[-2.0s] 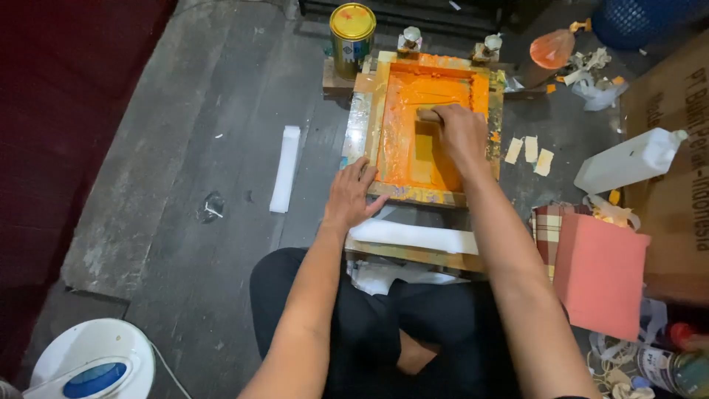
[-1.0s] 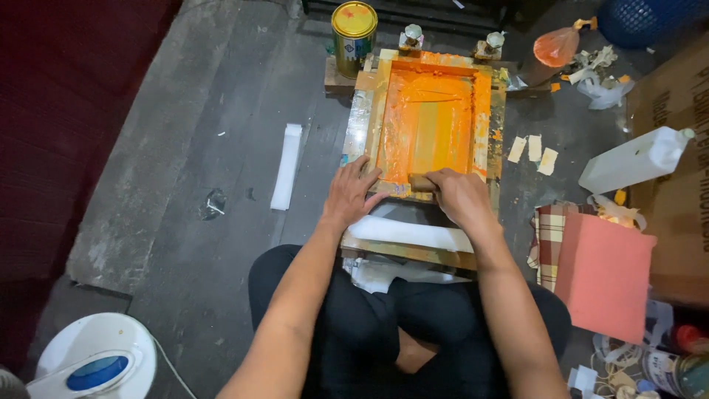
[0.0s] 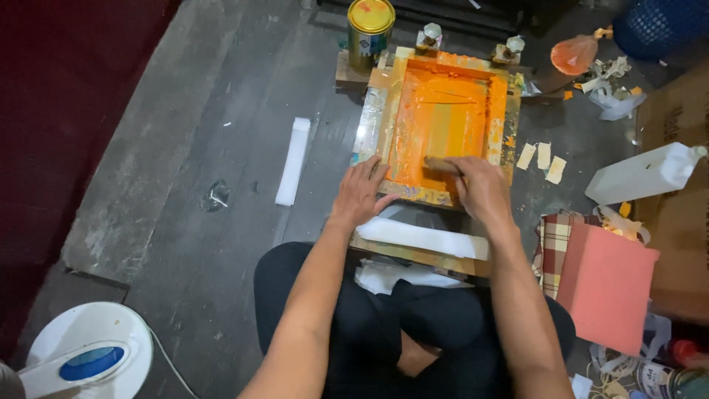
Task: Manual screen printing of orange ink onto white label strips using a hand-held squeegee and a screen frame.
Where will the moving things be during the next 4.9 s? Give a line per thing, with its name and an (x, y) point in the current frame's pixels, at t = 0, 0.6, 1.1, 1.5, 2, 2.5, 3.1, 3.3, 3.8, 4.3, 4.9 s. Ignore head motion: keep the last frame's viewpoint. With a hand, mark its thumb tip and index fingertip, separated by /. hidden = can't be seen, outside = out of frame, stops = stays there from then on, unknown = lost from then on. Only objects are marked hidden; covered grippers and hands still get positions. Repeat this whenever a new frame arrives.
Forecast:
wooden hand squeegee: (443, 165) (443, 110) (437, 162) (437, 186) (438, 186) (440, 165) (443, 125) (438, 145) (434, 188) (437, 190) (448, 136)
right hand: (460, 178)/(449, 164) (452, 120)/(444, 108) (449, 175)/(438, 160) (452, 200)/(439, 182) (448, 199)/(440, 181) (457, 176)/(444, 160) (451, 139)/(444, 121) (448, 158)/(440, 141) (446, 201)/(433, 182) (449, 204)/(440, 185) (462, 152)/(455, 133)

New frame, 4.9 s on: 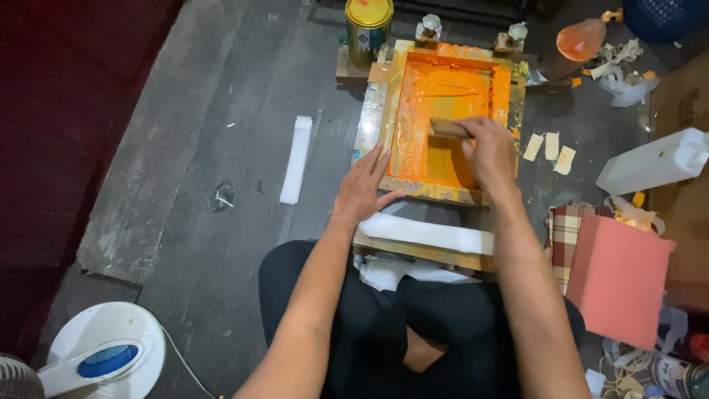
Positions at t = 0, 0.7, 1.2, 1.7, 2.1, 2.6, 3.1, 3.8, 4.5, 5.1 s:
wooden hand squeegee: (450, 129) (441, 145) (438, 182) (438, 183) (439, 178) (444, 99) (438, 146) (438, 188) (446, 150) (446, 112)
right hand: (465, 144)/(457, 124) (452, 159)/(444, 143) (453, 195)/(443, 177) (449, 195)/(441, 178) (453, 192)/(444, 174) (450, 109)/(445, 94) (448, 157)/(441, 144) (450, 196)/(441, 185) (460, 156)/(452, 144) (453, 121)/(446, 111)

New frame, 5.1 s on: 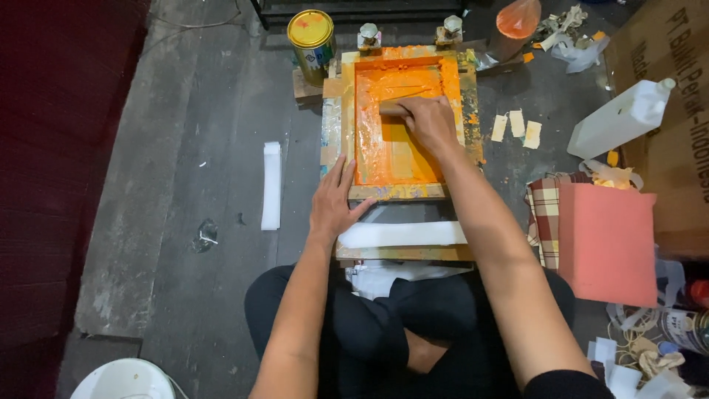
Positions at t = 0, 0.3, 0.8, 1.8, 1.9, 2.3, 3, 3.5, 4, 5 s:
wooden hand squeegee: (398, 110) (400, 144) (406, 185) (397, 133) (398, 117) (401, 113) (402, 183) (402, 185) (390, 162) (388, 150)
right hand: (407, 117)/(398, 108) (411, 151)/(401, 139) (415, 189)/(406, 177) (411, 142)/(400, 127) (408, 126)/(399, 113) (406, 120)/(397, 108) (414, 185)/(407, 180) (415, 188)/(406, 179) (417, 166)/(409, 163) (402, 145)/(399, 148)

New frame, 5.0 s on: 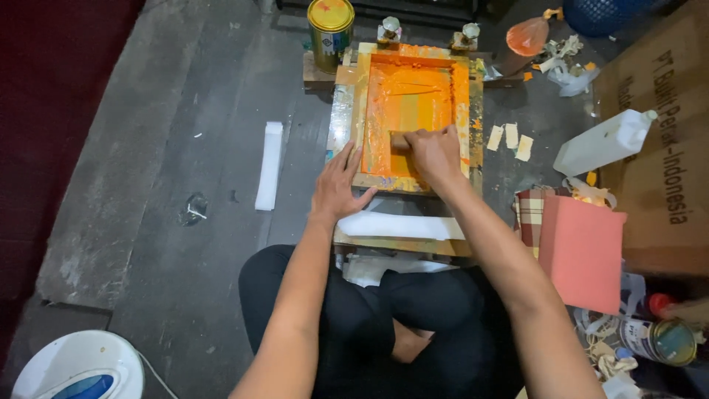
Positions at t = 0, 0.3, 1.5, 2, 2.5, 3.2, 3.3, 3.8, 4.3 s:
wooden hand squeegee: (408, 141) (410, 161) (421, 160) (455, 147) (455, 151) (461, 148) stops
wooden screen frame with orange ink: (411, 117) (411, 117) (411, 117) (411, 117) (411, 117) (411, 121) (412, 122) (417, 115) (417, 98)
left hand: (378, 189)/(362, 145) (378, 189)/(362, 145) (375, 191)/(361, 148) (375, 191)/(362, 149) (374, 193)/(366, 153) (366, 193)/(363, 174) (366, 193)/(364, 175) (371, 179)/(367, 161) (374, 153)/(368, 135)
right hand: (412, 142)/(408, 145) (414, 166)/(411, 163) (430, 176)/(428, 160) (458, 158)/(470, 134) (451, 162)/(466, 139) (468, 185)/(504, 166) (474, 187)/(507, 170) (467, 204)/(465, 202) (406, 191)/(412, 176)

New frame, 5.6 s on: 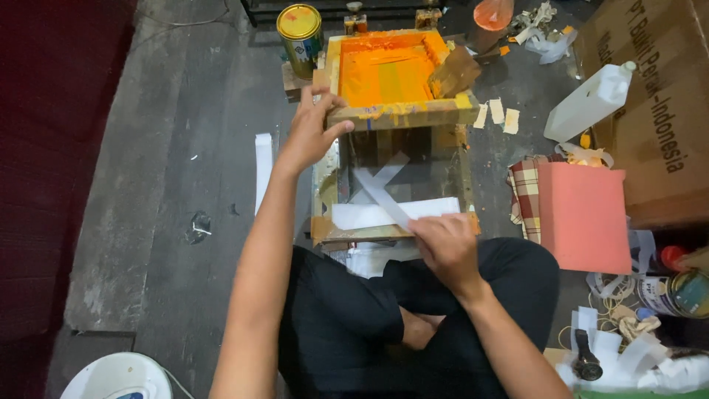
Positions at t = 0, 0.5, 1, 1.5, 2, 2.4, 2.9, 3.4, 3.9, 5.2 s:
wooden screen frame with orange ink: (393, 73) (393, 103) stops
translucent white label strip: (383, 198) (407, 250) (418, 262) (380, 242) (255, 165) (262, 169) (264, 167) hidden hidden hidden
left hand: (354, 122)/(344, 110) (354, 175)/(348, 156) (359, 186)/(355, 170) (360, 226)/(369, 213) (250, 169)/(243, 151) (255, 162)/(250, 153) (258, 158)/(250, 152) (268, 167)/(249, 145) (270, 155)/(249, 136) (360, 235)/(358, 206)
right hand: (415, 228)/(408, 223) (447, 287)/(443, 276) (428, 283)/(429, 272) (394, 294)/(388, 281) (426, 258)/(410, 244) (463, 238)/(448, 227) (453, 232)/(441, 222) (438, 233)/(437, 221) (434, 218)/(434, 211) (459, 193)/(456, 189)

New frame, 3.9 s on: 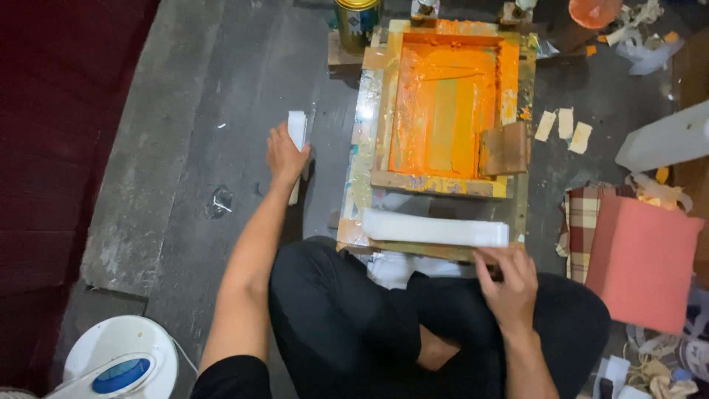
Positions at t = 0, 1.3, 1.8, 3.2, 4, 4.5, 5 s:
wooden screen frame with orange ink: (446, 107) (446, 107) (446, 107) (439, 122) (450, 88) (445, 79) (448, 78)
translucent white label strip: hidden (461, 242) (482, 236) (539, 273) (476, 239) (429, 182) (431, 174)
left hand: (305, 146)/(285, 124) (393, 256)/(394, 225) (355, 208)/(352, 235) (379, 199)/(383, 181) (385, 139)/(378, 113) (373, 133)/(360, 100) (376, 131)/(362, 97)
right hand: (480, 257)/(482, 250) (514, 233)/(512, 229) (537, 239)/(546, 237) (558, 250)/(563, 227) (481, 221)/(474, 198) (431, 156)/(444, 167) (429, 226)/(428, 197)

